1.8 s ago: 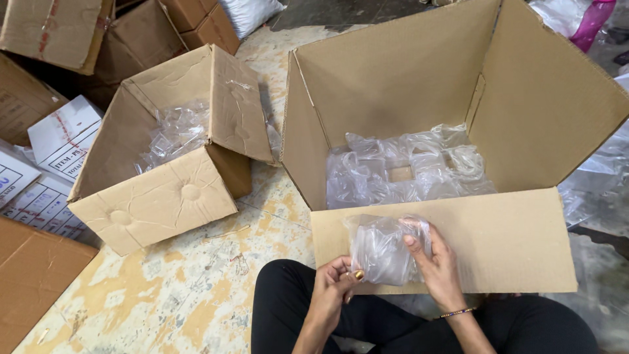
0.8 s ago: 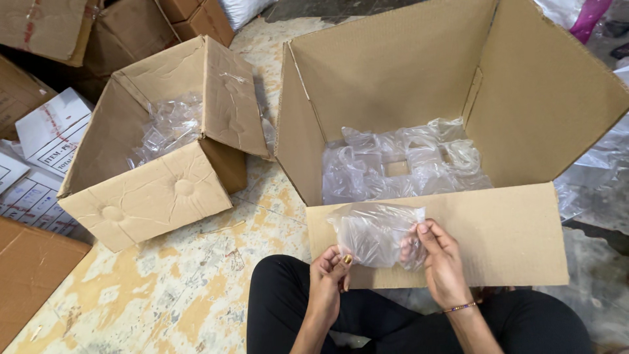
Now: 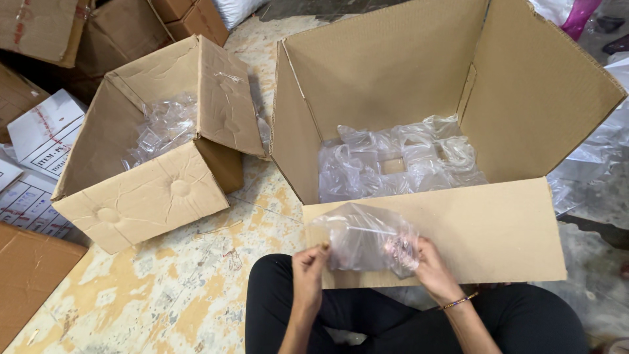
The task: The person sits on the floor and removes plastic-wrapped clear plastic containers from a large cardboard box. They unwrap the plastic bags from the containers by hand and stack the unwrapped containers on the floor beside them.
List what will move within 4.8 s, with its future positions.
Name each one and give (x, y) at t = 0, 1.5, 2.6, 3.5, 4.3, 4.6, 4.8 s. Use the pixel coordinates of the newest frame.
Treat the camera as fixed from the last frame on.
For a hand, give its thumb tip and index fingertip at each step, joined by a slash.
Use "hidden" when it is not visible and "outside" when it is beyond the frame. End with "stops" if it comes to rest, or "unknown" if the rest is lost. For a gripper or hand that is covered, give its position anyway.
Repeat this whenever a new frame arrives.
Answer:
clear container in plastic bag: (364, 241) (356, 260) (356, 268) (358, 266) (361, 269) (361, 269) (369, 262)
left hand: (330, 248)/(330, 263) (351, 260)/(344, 231) (358, 254)/(358, 241) (362, 249)/(363, 242) (355, 247)/(359, 240) (345, 242)/(358, 235) (349, 240)/(361, 229)
right hand: (392, 252)/(386, 246) (378, 248)/(379, 217) (365, 259)/(363, 227) (371, 253)/(363, 228) (370, 254)/(357, 227) (369, 254)/(362, 225) (380, 247)/(386, 212)

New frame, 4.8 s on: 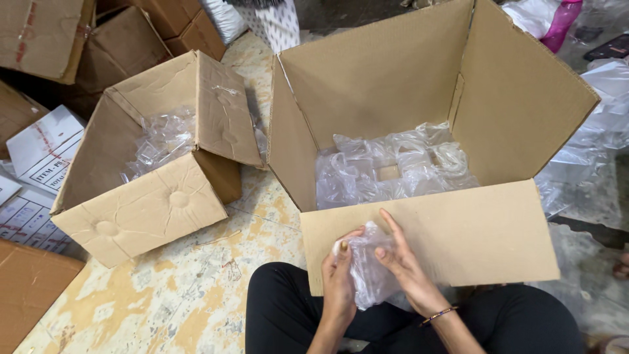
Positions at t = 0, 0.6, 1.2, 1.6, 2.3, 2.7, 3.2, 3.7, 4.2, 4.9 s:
clear container in plastic bag: (368, 266) (379, 253) (360, 260) (359, 269) (357, 263) (358, 271) (367, 258) (369, 249) (435, 217) hidden
left hand: (346, 245)/(359, 234) (389, 268)/(364, 226) (365, 253)/(361, 233) (362, 257)/(364, 241) (352, 248)/(359, 237) (346, 247)/(358, 241) (345, 244)/(353, 227) (352, 251)/(350, 230) (387, 222)/(370, 217) (407, 271)/(403, 268)
right hand: (378, 252)/(383, 217) (409, 236)/(393, 216) (369, 263)/(371, 225) (372, 264)/(367, 232) (371, 261)/(364, 234) (369, 263)/(360, 237) (377, 256)/(387, 219) (378, 263)/(386, 230) (430, 233)/(458, 200) (344, 145)/(349, 135)

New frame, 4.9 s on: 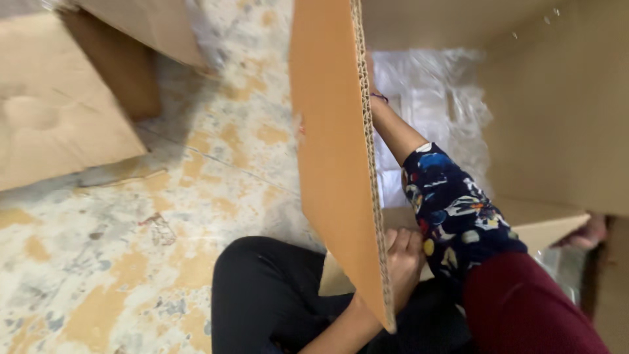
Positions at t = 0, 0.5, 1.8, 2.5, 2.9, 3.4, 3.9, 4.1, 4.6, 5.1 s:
thin clear plastic bag: hidden hidden hidden (449, 197) (382, 240) (417, 298) (451, 310) (447, 315) (456, 332) (451, 353)
left hand: (417, 251)/(413, 248) (422, 269)/(421, 261) (428, 252)/(430, 241) (429, 232)/(421, 198) (338, 218)/(345, 211) (370, 271)/(374, 268) (416, 305)/(414, 295) (426, 311)/(425, 305) (429, 316)/(426, 324) (419, 342)/(417, 343)
right hand: (333, 61)/(340, 47) (354, 54)/(362, 33) (416, 166)/(416, 135) (430, 225)/(428, 206) (410, 269)/(411, 253) (453, 281)/(428, 260) (439, 309)/(463, 275) (451, 329)/(465, 288) (460, 345)/(487, 309) outside/(482, 327)

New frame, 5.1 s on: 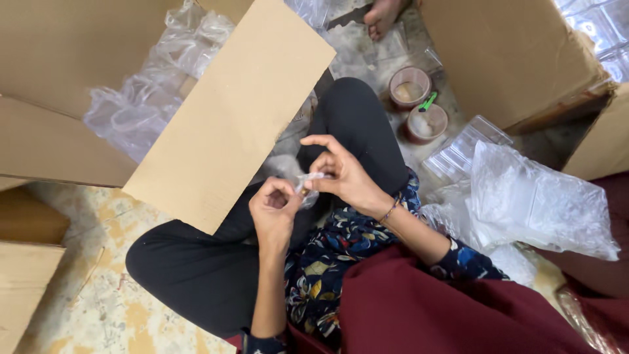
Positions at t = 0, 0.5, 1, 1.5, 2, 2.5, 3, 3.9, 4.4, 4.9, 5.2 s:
thin clear plastic bag: (293, 179) (321, 162) (321, 168) (302, 146) (300, 150) (290, 181) (251, 185) (232, 216) (236, 203) (256, 139) (196, 35)
clear plastic container: (449, 164) (449, 164) (460, 149) (409, 143) (357, 188) (334, 179) (311, 194) (299, 192) (288, 187) (255, 141) (183, 46)
left hand: (299, 191)/(290, 193) (290, 189)/(295, 164) (297, 192)/(296, 161) (297, 188)/(291, 158) (311, 193)/(310, 160) (289, 200)/(291, 174) (293, 204)/(291, 175) (285, 217)/(281, 178) (281, 214)/(280, 180) (261, 175)/(256, 164) (215, 128)/(190, 101)
right hand: (308, 186)/(303, 145) (366, 162)/(357, 137) (468, 161)/(464, 97) (423, 158)/(419, 92) (404, 189)/(379, 108) (352, 167)/(332, 124) (338, 177)/(305, 125) (303, 185)/(293, 174) (305, 194)/(291, 177) (276, 141)/(246, 87) (201, 42)/outside

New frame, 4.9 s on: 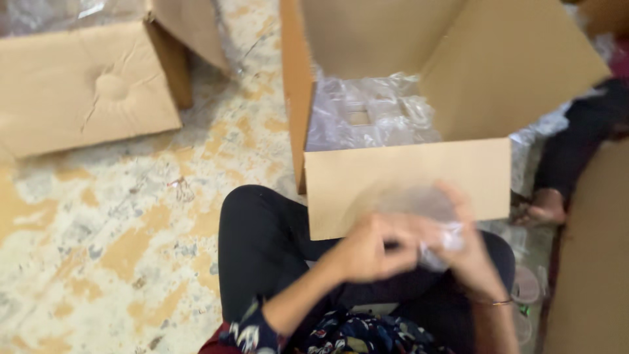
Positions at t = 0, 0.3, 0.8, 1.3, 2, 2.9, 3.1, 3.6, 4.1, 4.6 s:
thin clear plastic bag: (425, 224) (446, 125) hidden hidden hidden hidden hidden hidden hidden hidden
clear plastic container: (435, 231) (455, 134) hidden hidden hidden hidden hidden hidden hidden hidden
plastic-wrapped clear container: hidden hidden hidden outside outside (375, 77) (376, 78) (371, 86) hidden hidden
left hand: (414, 256)/(426, 249) (378, 175)/(385, 145) (386, 210)/(398, 186) (356, 183)/(360, 153) outside/(501, 353) (365, 111)/(356, 76) (367, 131)/(368, 126) (369, 109)/(369, 113) (385, 115)/(376, 103) (363, 114)/(362, 112)
right hand: (425, 235)/(441, 183) (449, 133)/(465, 95) (371, 172)/(371, 152) (553, 297)/(560, 244) outside (465, 177)/(481, 129) (382, 123)/(390, 92) (400, 102)/(391, 73) (378, 124)/(372, 109) (478, 216)/(473, 185)

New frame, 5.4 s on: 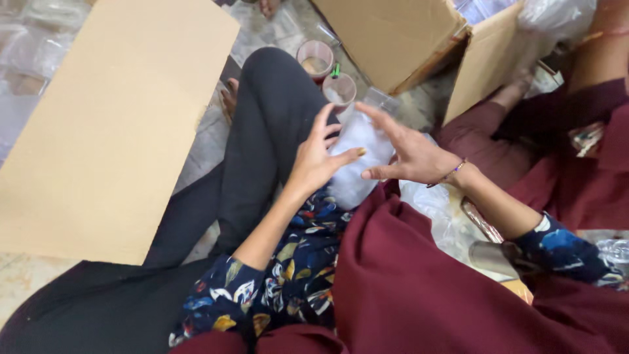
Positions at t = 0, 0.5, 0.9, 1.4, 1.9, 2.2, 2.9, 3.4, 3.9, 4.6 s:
plastic-wrapped clear container: (360, 160) (354, 168) (45, 85) outside outside outside hidden hidden hidden hidden
plastic-wrapped clear container: hidden (396, 132) (277, 14) outside hidden hidden hidden hidden hidden hidden
plastic-wrapped clear container: hidden hidden hidden hidden hidden hidden hidden (399, 144) (339, 148) (91, 59)
plastic-wrapped clear container: hidden hidden hidden hidden hidden hidden hidden hidden (417, 187) (407, 108)
left hand: (358, 154)/(328, 108) (358, 175)/(350, 129) (142, 98)/(83, 71) (83, 137)/(32, 116) outside outside outside (170, 87)/(170, 74) (343, 149)/(318, 111) (78, 64)/(16, 51)
right hand: (382, 168)/(379, 109) (405, 144)/(403, 116) (285, 20)/outside outside outside (25, 45)/outside (114, 57)/(98, 41) (405, 160)/(380, 111) (376, 145)/(365, 112) (409, 115)/(397, 82)

